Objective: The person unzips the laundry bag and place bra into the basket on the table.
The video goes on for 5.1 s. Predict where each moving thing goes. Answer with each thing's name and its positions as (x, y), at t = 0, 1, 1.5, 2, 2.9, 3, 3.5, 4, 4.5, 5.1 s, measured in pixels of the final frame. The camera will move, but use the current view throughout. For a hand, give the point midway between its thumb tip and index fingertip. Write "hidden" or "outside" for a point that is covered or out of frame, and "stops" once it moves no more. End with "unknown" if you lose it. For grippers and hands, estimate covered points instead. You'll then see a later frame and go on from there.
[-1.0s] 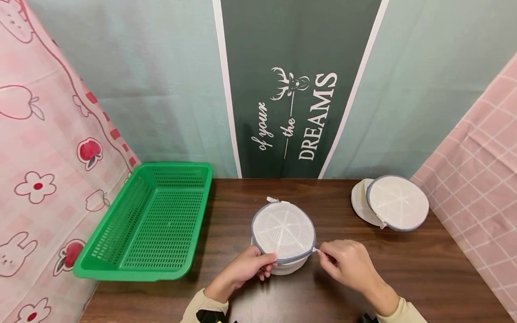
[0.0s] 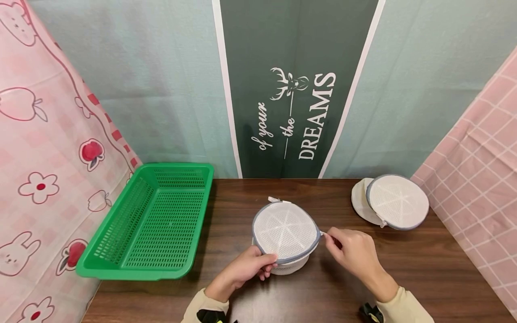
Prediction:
left hand: (280, 269) (281, 266) (279, 259) (270, 245) (268, 242) (269, 249) (284, 269) stops
right hand: (338, 243) (342, 243) (340, 247) (336, 256) (325, 270) (325, 270) (321, 270) (314, 272) (309, 274) (310, 272)

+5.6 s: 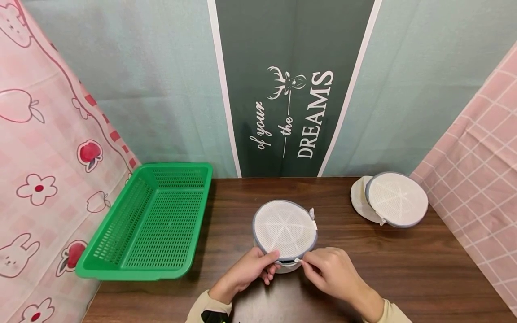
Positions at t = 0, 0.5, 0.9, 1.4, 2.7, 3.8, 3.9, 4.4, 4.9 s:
left hand: (284, 266) (284, 267) (284, 267) (283, 267) (278, 266) (282, 267) (283, 267) (277, 260) (263, 249)
right hand: (312, 269) (317, 267) (321, 265) (324, 262) (335, 251) (335, 249) stops

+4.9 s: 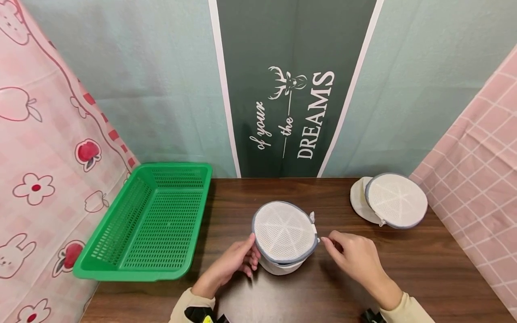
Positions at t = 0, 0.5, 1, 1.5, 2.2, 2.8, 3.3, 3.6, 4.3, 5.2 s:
right hand: (337, 248) (322, 248) (292, 254) (277, 258) (274, 256) (276, 257) (276, 259) (276, 259) (280, 255) (311, 241)

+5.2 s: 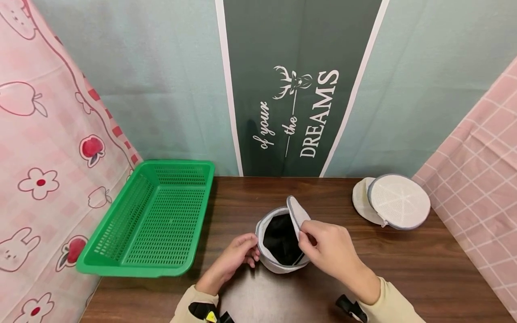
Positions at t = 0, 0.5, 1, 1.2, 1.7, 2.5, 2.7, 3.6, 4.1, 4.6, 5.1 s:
white mesh laundry bag with blue zipper trim: (285, 240) (290, 243) (296, 244) (299, 244) (302, 244) (305, 244) stops
right hand: (313, 241) (340, 236) (362, 233) (372, 234) (385, 237) (386, 248) (383, 250) (381, 255) (377, 253) (358, 254) (328, 268)

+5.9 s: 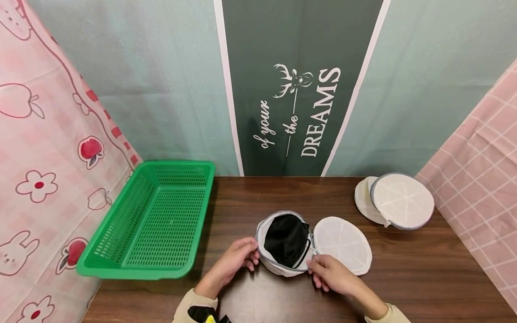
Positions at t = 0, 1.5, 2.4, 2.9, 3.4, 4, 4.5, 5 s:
left hand: (263, 253) (293, 242) (312, 222) (306, 229) (296, 233) (297, 233) (298, 229) (300, 217)

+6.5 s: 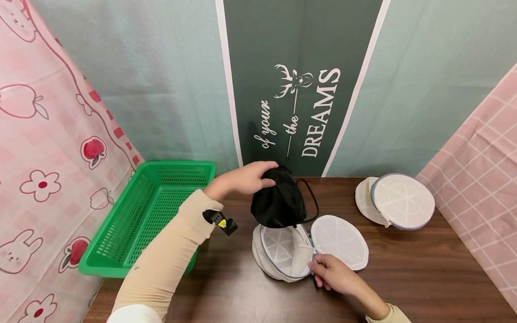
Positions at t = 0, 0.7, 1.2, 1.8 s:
black bra: (279, 200) (229, 170) (198, 175) hidden
left hand: (283, 179) (228, 154) (194, 162) unknown

